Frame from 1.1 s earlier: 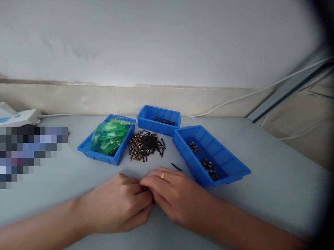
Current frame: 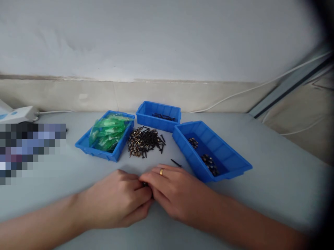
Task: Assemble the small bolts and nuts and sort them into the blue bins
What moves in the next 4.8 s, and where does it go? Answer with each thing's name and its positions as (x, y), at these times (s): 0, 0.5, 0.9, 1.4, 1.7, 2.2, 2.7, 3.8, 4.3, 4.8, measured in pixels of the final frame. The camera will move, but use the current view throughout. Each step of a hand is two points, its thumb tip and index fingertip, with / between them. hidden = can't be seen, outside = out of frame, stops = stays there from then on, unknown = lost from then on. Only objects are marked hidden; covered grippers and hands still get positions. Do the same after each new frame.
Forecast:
right hand: (150, 187)/(141, 186) (150, 186)/(141, 188) (149, 186)/(140, 187) (150, 186)/(140, 186) (150, 187)/(141, 187) (151, 186)/(146, 189) (152, 186)/(147, 189) (152, 188)/(148, 191) (151, 186)/(145, 189) (152, 184)/(147, 188)

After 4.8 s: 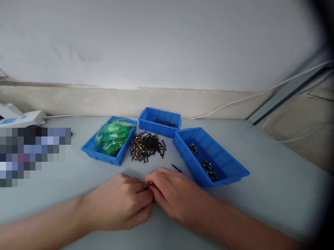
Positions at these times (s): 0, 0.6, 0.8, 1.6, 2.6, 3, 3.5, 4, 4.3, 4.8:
right hand: (153, 188)/(149, 192) (153, 188)/(149, 191) (153, 188)/(149, 192) (152, 189)/(151, 193) (153, 193)/(153, 198) stops

